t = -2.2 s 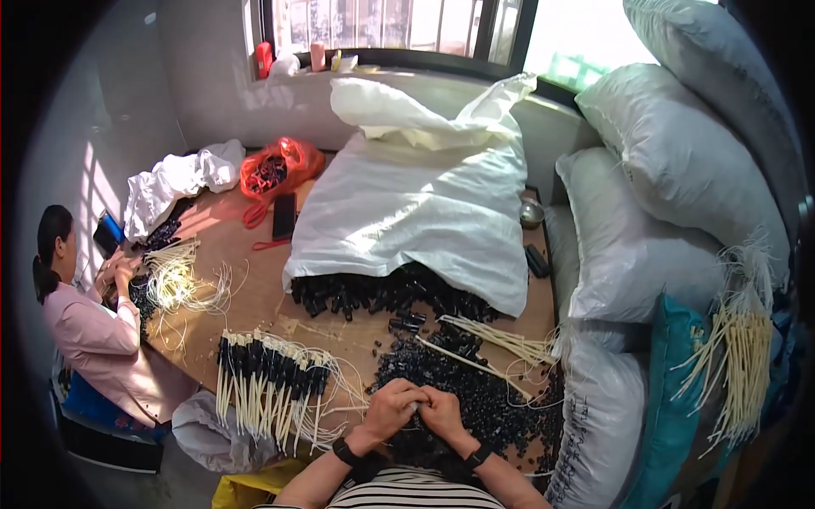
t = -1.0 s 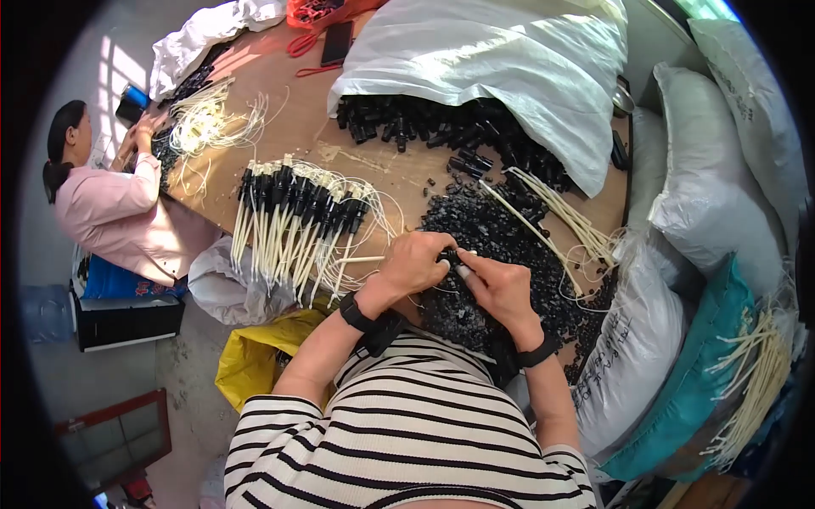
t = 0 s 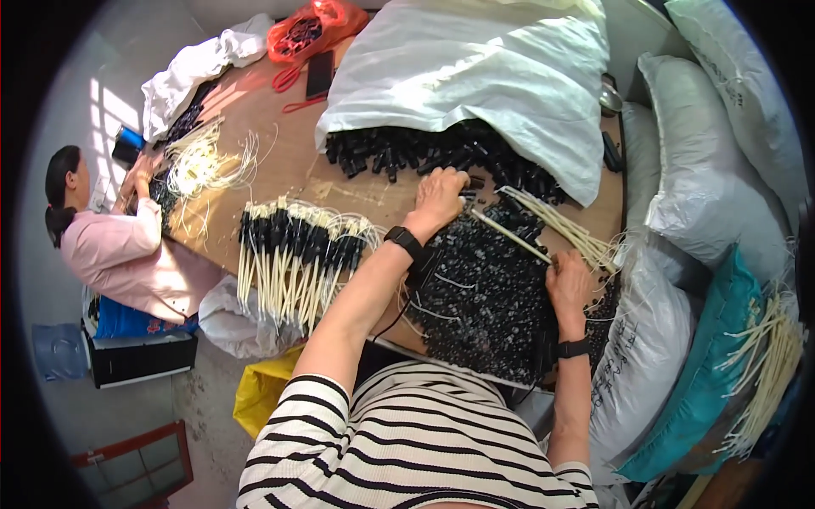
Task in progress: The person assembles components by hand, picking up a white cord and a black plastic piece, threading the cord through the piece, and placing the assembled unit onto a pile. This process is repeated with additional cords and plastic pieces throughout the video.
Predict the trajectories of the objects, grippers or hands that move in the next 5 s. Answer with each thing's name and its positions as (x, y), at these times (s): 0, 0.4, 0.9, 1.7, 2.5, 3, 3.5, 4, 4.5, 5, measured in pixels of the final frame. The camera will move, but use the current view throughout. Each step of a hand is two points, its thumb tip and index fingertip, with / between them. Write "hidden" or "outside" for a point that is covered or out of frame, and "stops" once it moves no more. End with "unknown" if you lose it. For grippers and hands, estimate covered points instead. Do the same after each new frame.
cream rod with white cord: (514, 238) (501, 236) (486, 269) (463, 295) (414, 277) (425, 289) (447, 287) (438, 283) (432, 287) (424, 282)
black plastic sleeve: (458, 186) (439, 215) (425, 236) (478, 292) (445, 272) (453, 287) (466, 288) (465, 280) (462, 287) (453, 282)
left hand: (456, 194)/(466, 177) (435, 224)/(444, 205) (418, 247)/(442, 229) (478, 301)/(487, 278) (432, 284)/(449, 264) (446, 294)/(465, 272) (420, 226)/(423, 213) (463, 272)/(475, 258) (458, 275)/(462, 266) (453, 289)/(466, 268)
right hand: (556, 263)/(556, 259) (531, 275)/(534, 265) (519, 304)/(518, 292) (495, 297)/(515, 258) (476, 286)/(476, 281) (465, 295)/(463, 286) (477, 283)/(475, 279) (479, 273)/(477, 272) (472, 278)/(471, 278) (482, 296)/(474, 279)

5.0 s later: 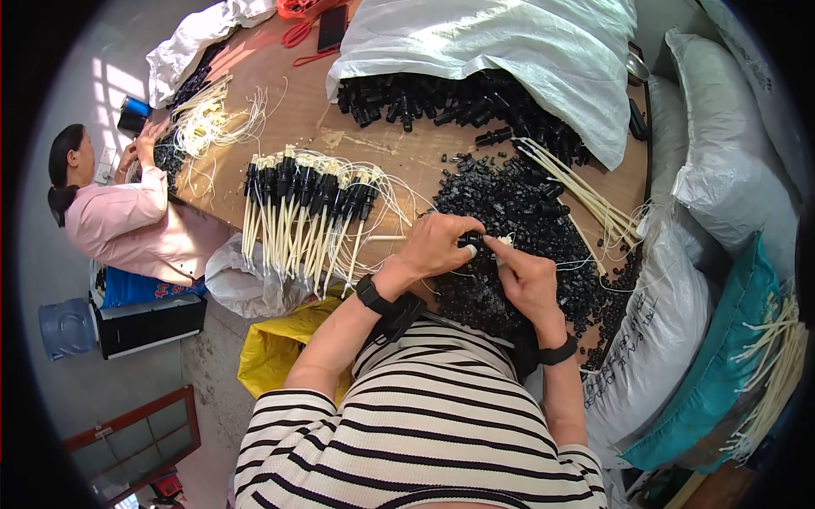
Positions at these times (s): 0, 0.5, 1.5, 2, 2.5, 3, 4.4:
cream rod with white cord: (439, 239) (384, 228) hidden hidden hidden hidden hidden
black plastic sleeve: (470, 241) (410, 218) hidden hidden hidden hidden hidden
cream rod with white cord: hidden hidden (549, 180) (495, 210) (452, 231) (451, 226) (443, 236)
black plastic sleeve: hidden hidden (456, 171) (439, 187) (478, 231) (457, 223) (466, 237)
left hand: (470, 248)/(484, 227) (405, 221)/(410, 207) (458, 176)/(461, 158) (435, 199)/(450, 176) (472, 239)/(481, 217) (459, 235)/(466, 222) (451, 245)/(467, 229)
right hand: (499, 257)/(492, 238) (487, 227)/(496, 202) (574, 218)/(578, 215) (526, 243)/(525, 228) (512, 225)/(517, 216) (481, 251)/(483, 242) (489, 249)/(489, 247)

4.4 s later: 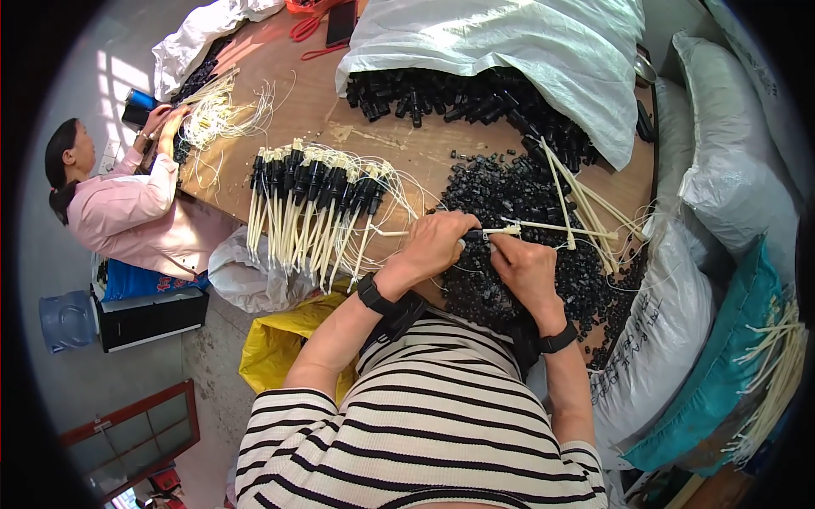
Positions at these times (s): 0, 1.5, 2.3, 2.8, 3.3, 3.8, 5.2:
cream rod with white cord: (448, 232) (448, 232) (452, 235) (453, 255) (472, 261) (466, 262) (471, 244)
black plastic sleeve: (471, 233) (467, 232) (472, 235) (476, 255) (484, 261) (485, 260) (492, 244)
left hand: (456, 241)/(473, 225) (458, 242)/(471, 224) (462, 243)/(474, 225) (468, 260)/(491, 233) (456, 222)/(469, 209) (398, 218)/(406, 203) (482, 229)/(488, 224)

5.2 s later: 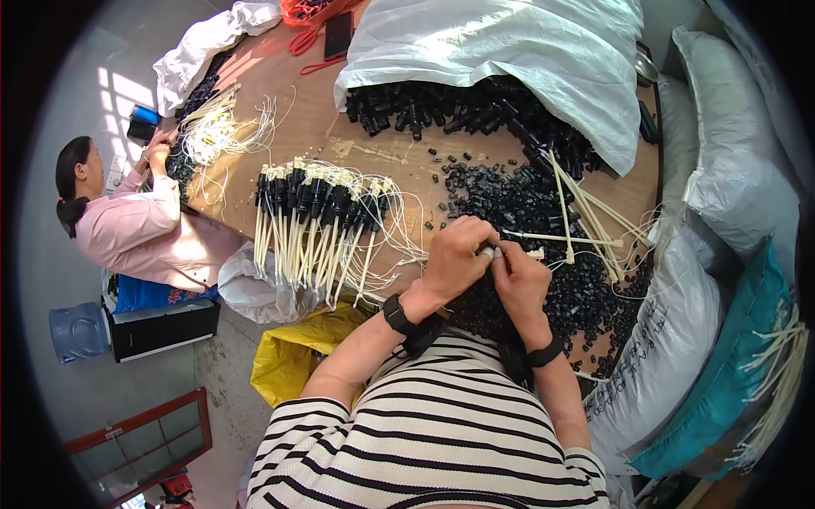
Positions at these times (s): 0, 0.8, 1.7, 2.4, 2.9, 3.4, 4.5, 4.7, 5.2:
cream rod with white cord: (475, 257) (477, 253) (457, 260) hidden hidden hidden hidden hidden hidden
cream rod with white cord: (563, 210) (563, 210) (563, 210) (563, 210) (564, 198) (530, 205) (439, 220) (471, 236) (470, 240)
black plastic sleeve: hidden hidden hidden hidden (456, 151) (469, 183) (443, 216) (481, 230) (478, 237)
left hand: (486, 242)/(492, 237) (474, 246)/(482, 243) (489, 268)/(497, 258) (436, 191)/(445, 159) (459, 157)/(459, 147) (464, 190)/(480, 176) (456, 232)/(459, 222) (485, 246)/(494, 231) (484, 255)/(495, 240)
right hand: (498, 251)/(498, 246) (501, 257)/(509, 255) (504, 273)/(512, 267) (509, 274)/(515, 259) (580, 234)/(582, 228) (553, 246)/(553, 236) (511, 254)/(513, 244) (504, 260)/(505, 248) (501, 267)/(501, 252)

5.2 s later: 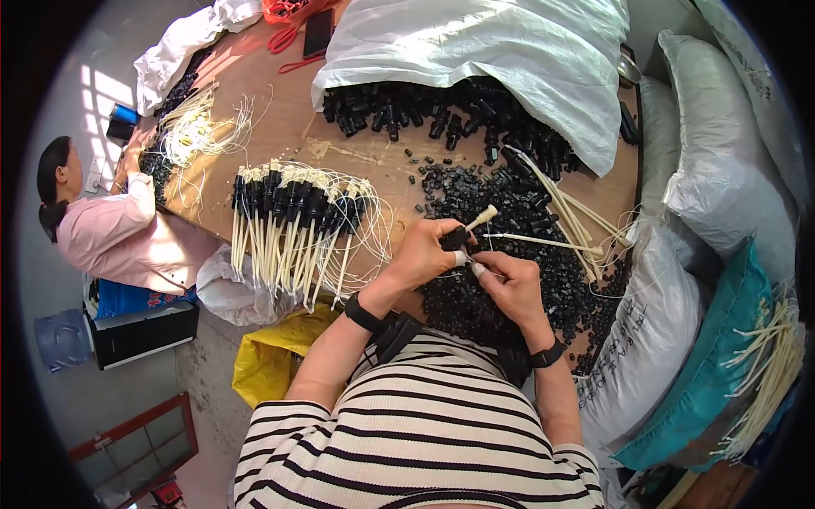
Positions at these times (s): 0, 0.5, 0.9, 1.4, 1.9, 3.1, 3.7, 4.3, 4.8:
cream rod with white cord: (446, 242) (435, 252) (436, 255) (433, 270) (449, 255) (439, 244) (431, 251) (349, 238) hidden
black plastic sleeve: (453, 238) (459, 249) (460, 254) (459, 270) (469, 255) (462, 255) (461, 259) (356, 211) hidden
left hand: (459, 256)/(470, 241) (442, 255)/(461, 238) (452, 263)/(472, 238) (444, 264)/(451, 258) (444, 224)/(450, 216) (462, 255)/(474, 233) (456, 257)/(458, 255) (339, 189)/(333, 155) (433, 133)/(445, 127)
right hand: (478, 267)/(477, 253) (479, 256)/(478, 250) (473, 262)/(472, 253) (460, 271)/(456, 262) (481, 249)/(479, 248) (480, 258)/(478, 257) (473, 263)/(481, 260) (437, 262)/(441, 231) (559, 246)/(556, 239)

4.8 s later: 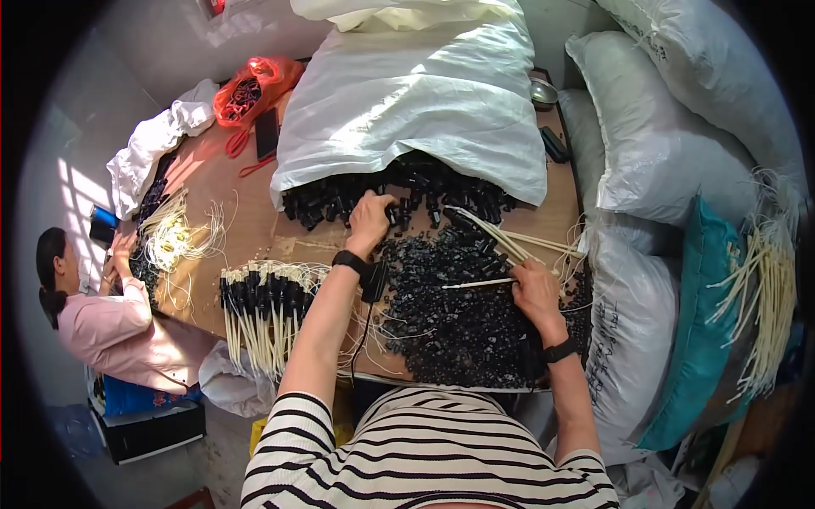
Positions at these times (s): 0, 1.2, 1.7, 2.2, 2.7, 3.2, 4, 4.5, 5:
cream rod with white cord: (494, 282) (461, 302) (416, 276) (425, 282) (410, 300) (417, 318) (415, 315) (425, 321) (432, 312)
black plastic sleeve: (388, 207) (399, 285) (409, 284) (422, 288) (416, 297) (431, 315) (429, 311) (434, 319) (441, 309)
left hand: (383, 209)/(393, 201) (409, 287)/(418, 278) (418, 291)/(420, 289) (429, 302)/(432, 288) (407, 308)/(418, 288) (421, 321)/(433, 297) (418, 308)/(420, 303) (371, 256)/(370, 249) (375, 260)/(377, 248)
right hand: (518, 278)/(514, 273) (480, 301)/(483, 277) (449, 317)/(449, 305) (442, 311)/(442, 303) (448, 305)/(446, 298) (437, 313)/(436, 308) (435, 309)/(434, 302) (444, 307)/(442, 306) (453, 300)/(452, 299)

